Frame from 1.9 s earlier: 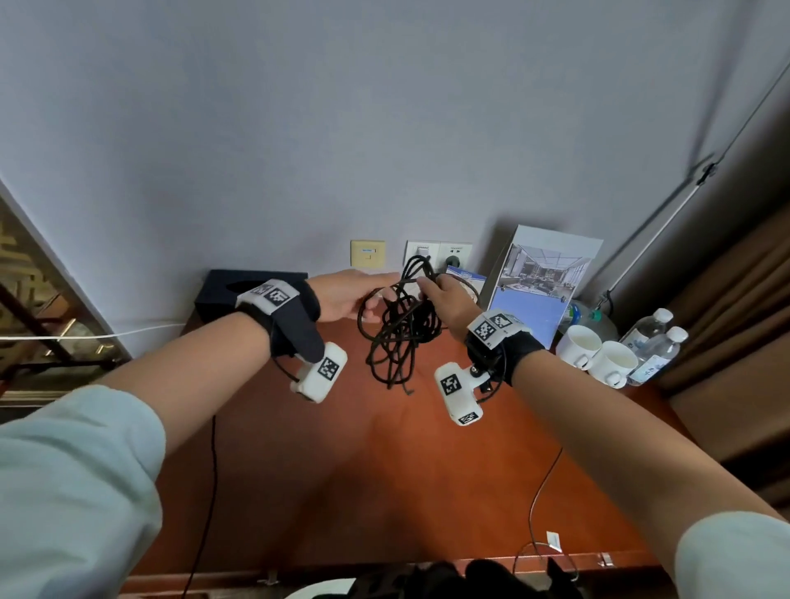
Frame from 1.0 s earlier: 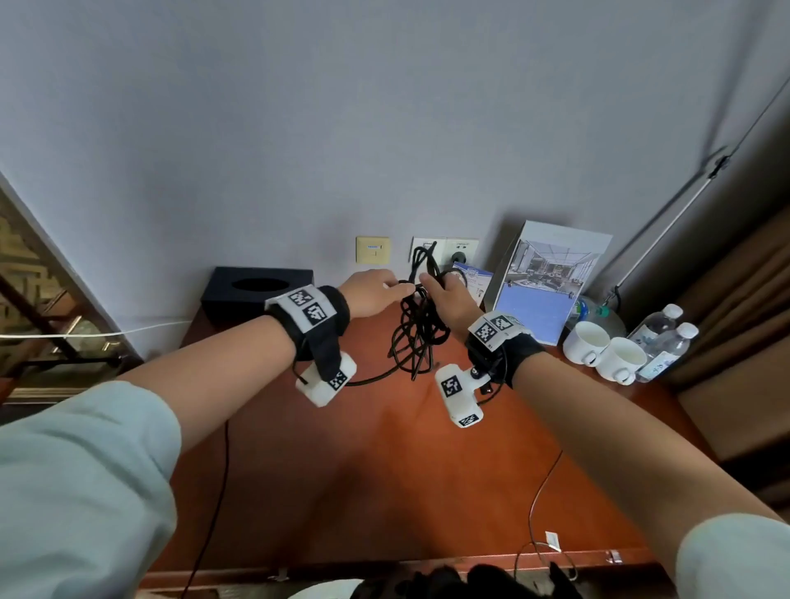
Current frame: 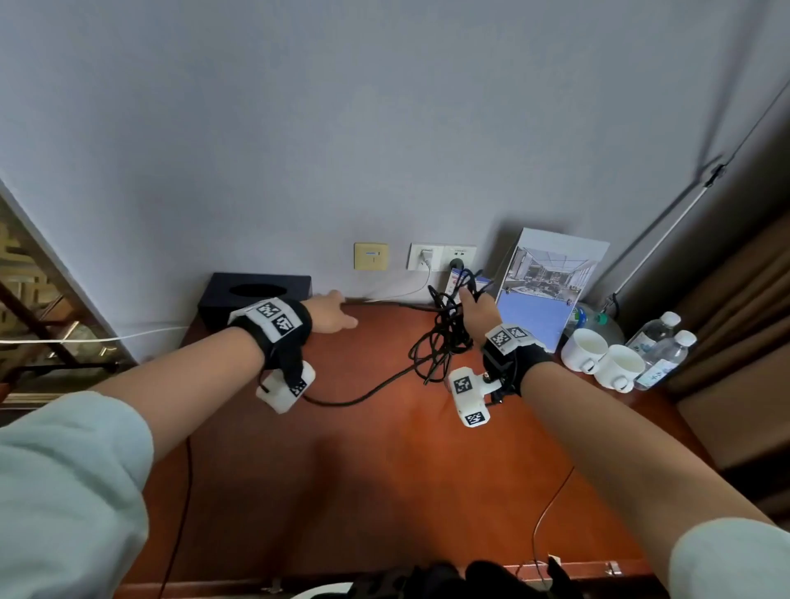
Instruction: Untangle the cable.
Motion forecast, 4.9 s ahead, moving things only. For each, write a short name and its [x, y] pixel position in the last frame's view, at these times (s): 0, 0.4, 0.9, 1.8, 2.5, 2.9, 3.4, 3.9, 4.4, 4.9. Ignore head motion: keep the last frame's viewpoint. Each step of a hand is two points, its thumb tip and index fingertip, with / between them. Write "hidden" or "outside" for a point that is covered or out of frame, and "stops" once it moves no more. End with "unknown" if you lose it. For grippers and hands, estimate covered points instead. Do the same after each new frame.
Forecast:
black tangled cable: [446, 327] [427, 331] [422, 329] [424, 324] [417, 321] [411, 322] [400, 316] [383, 318] [367, 320] [375, 317]
left hand: [356, 321]/[340, 312] [424, 298]/[413, 314] [400, 307]/[383, 319] [354, 312]/[345, 297] [429, 320]/[417, 295] [405, 279]/[407, 293] [382, 263]/[387, 281] [394, 265]/[396, 281] [365, 269]/[372, 293] [377, 263]/[383, 291]
right hand: [462, 290]/[464, 311] [424, 284]/[437, 312] [403, 289]/[434, 299] [427, 284]/[432, 298] [442, 274]/[444, 276] [414, 280]/[421, 279] [430, 259]/[429, 260] [397, 275]/[420, 296] [490, 277]/[475, 277] [426, 258]/[427, 266]

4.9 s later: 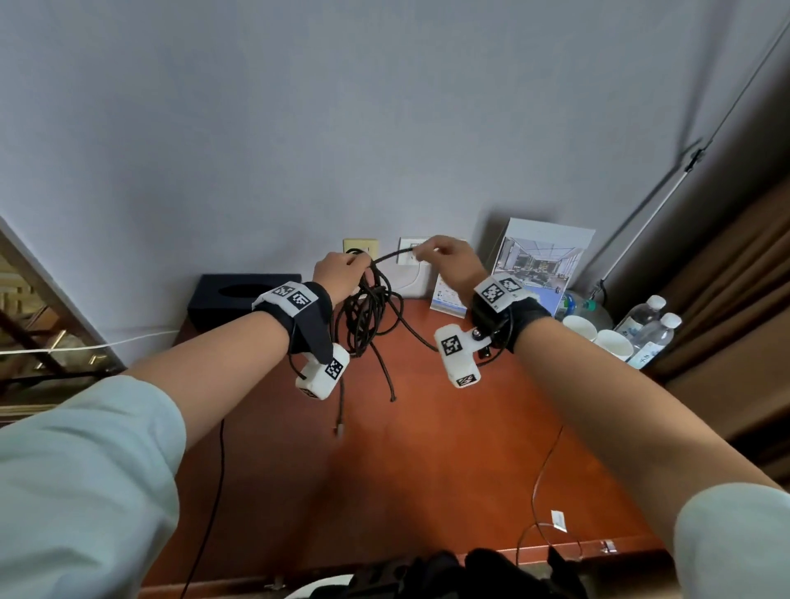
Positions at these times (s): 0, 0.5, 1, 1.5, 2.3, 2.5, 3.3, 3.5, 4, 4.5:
black tangled cable: [367, 311] [337, 319] [367, 313] [384, 305] [374, 263] [353, 269] [369, 269] [372, 266] [386, 251] [389, 253]
left hand: [366, 257]/[373, 285] [338, 271]/[339, 295] [373, 266]/[373, 292] [374, 263]/[375, 284] [340, 265]/[361, 243] [320, 263]/[335, 249] [330, 284]/[352, 256] [334, 281]/[355, 254] [346, 279]/[368, 250] [348, 245]/[353, 252]
right hand: [415, 250]/[416, 258] [524, 271]/[521, 275] [377, 258]/[382, 263] [386, 260]/[412, 277] [427, 233]/[437, 252] [455, 232]/[462, 249] [396, 275]/[397, 285] [394, 274]/[404, 291] [405, 274]/[420, 269] [423, 255]/[431, 235]

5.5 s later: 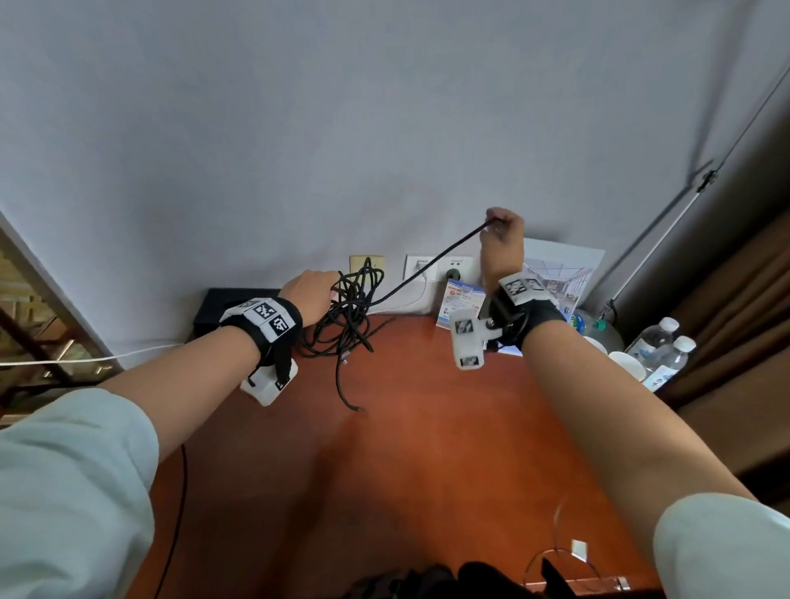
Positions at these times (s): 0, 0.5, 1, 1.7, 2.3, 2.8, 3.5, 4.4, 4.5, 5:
black tangled cable: [349, 311] [331, 329] [315, 341] [317, 334] [361, 281] [380, 273] [398, 270] [406, 269] stops
left hand: [325, 289]/[330, 294] [309, 306]/[312, 311] [293, 315]/[293, 319] [292, 316]/[297, 324] [331, 283]/[347, 273] [348, 289]/[371, 275] [375, 258]/[373, 251] [395, 264]/[387, 261] [397, 268]/[384, 264] [406, 269]/[403, 270]
right hand: [488, 241]/[488, 219] [480, 217]/[476, 220] [479, 208]/[477, 204] [468, 252]/[455, 261] [382, 263]/[388, 279] [392, 284]/[400, 284] [414, 265]/[417, 259] [424, 263]/[427, 255] [425, 263]/[427, 255] [413, 261]/[422, 253]

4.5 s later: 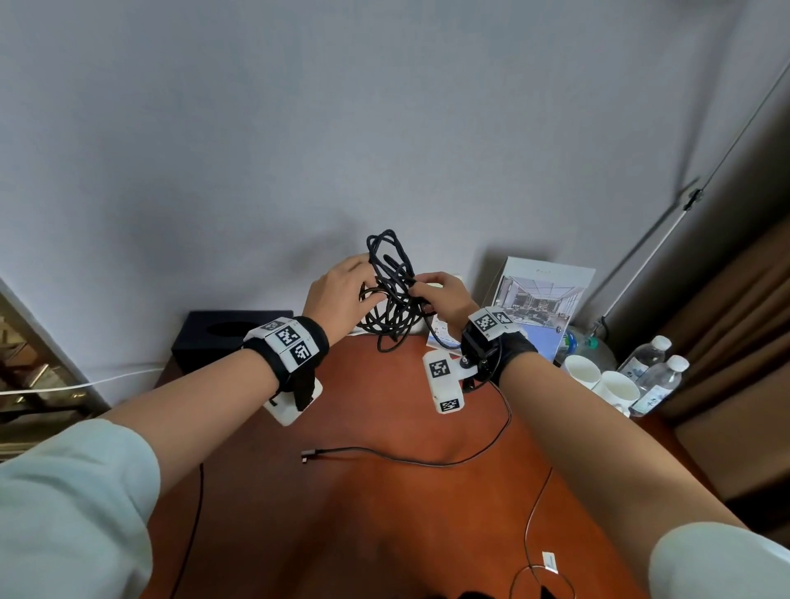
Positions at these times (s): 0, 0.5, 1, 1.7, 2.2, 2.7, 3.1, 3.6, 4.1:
black tangled cable: [391, 294] [393, 292] [392, 325] [390, 345] [397, 340] [413, 338] [389, 338] [423, 357] [390, 352]
left hand: [382, 295]/[368, 290] [392, 295]/[388, 297] [387, 301]/[384, 307] [383, 323]/[353, 325] [327, 283]/[334, 301] [293, 266]/[299, 281] [384, 289]/[366, 316] [274, 298]/[264, 319] [377, 313]/[362, 332]
right hand: [411, 288]/[414, 280] [399, 287]/[409, 277] [390, 300]/[397, 286] [394, 310]/[399, 308] [410, 294]/[415, 300] [431, 295]/[437, 312] [394, 289]/[399, 293] [429, 320]/[438, 326] [394, 310]/[411, 315]

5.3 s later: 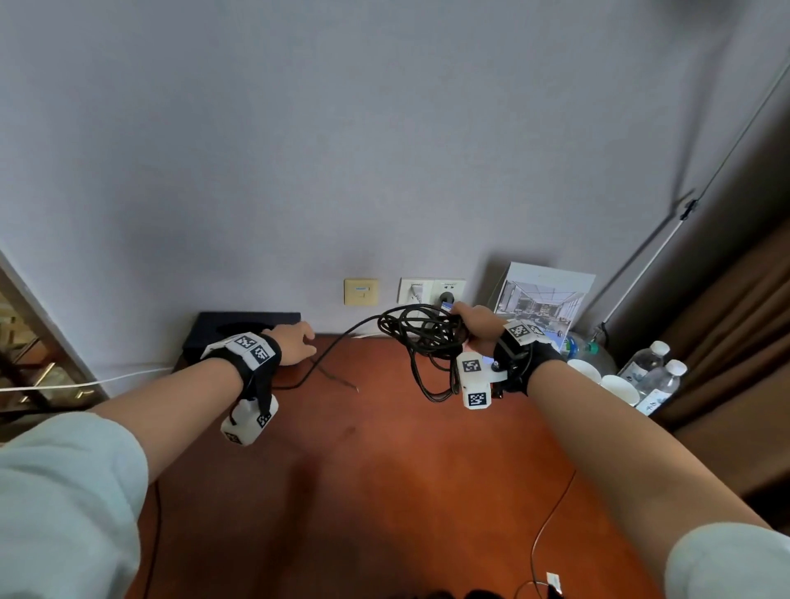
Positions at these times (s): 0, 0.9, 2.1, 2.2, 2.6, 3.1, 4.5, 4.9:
black tangled cable: [425, 333] [391, 350] [368, 362] [369, 359] [376, 342] [381, 340] [369, 354] [337, 349]
left hand: [316, 348]/[311, 340] [374, 332]/[369, 327] [379, 325]/[373, 337] [376, 313]/[372, 328] [360, 284]/[368, 308] [363, 284]/[377, 293] [369, 294]/[371, 308] [341, 303]/[336, 326]
right hand: [453, 314]/[454, 320] [431, 298]/[432, 304] [377, 337]/[386, 333] [376, 331]/[385, 331] [390, 298]/[399, 307] [412, 291]/[419, 299] [406, 254]/[425, 279] [483, 289]/[483, 292]

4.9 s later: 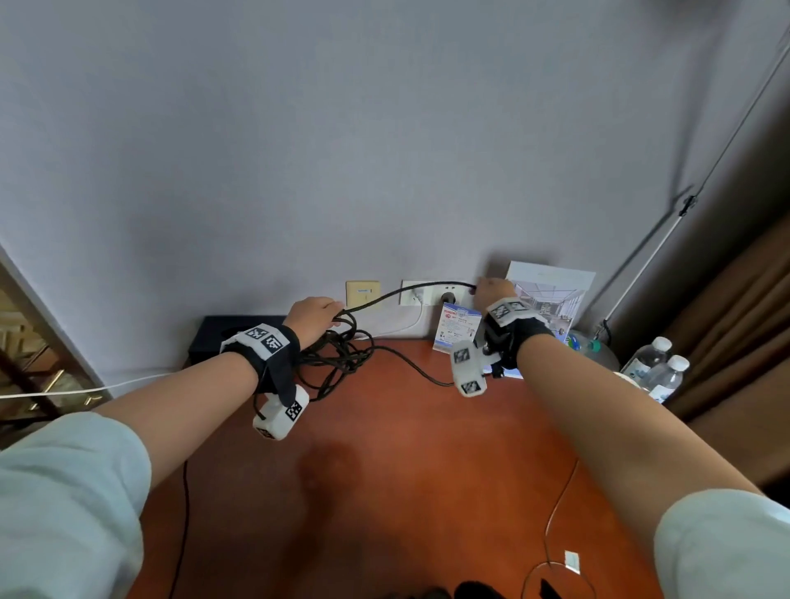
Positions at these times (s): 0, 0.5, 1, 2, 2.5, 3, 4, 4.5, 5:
black tangled cable: [339, 350] [351, 351] [341, 347] [332, 346] [351, 345] [365, 350] [366, 334] [355, 333] [344, 336]
left hand: [342, 304]/[338, 326] [352, 293]/[350, 314] [334, 287]/[342, 307] [317, 286]/[331, 307] [332, 282]/[341, 299] [377, 326]/[376, 296] [363, 285]/[359, 301] [347, 286]/[338, 302] [345, 293]/[329, 320]
right hand: [482, 287]/[483, 291] [414, 266]/[432, 286] [443, 254]/[448, 273] [414, 282]/[415, 291] [379, 323]/[381, 333] [374, 311]/[377, 319] [425, 271]/[422, 294] [404, 264]/[400, 271] [376, 278]/[388, 301]

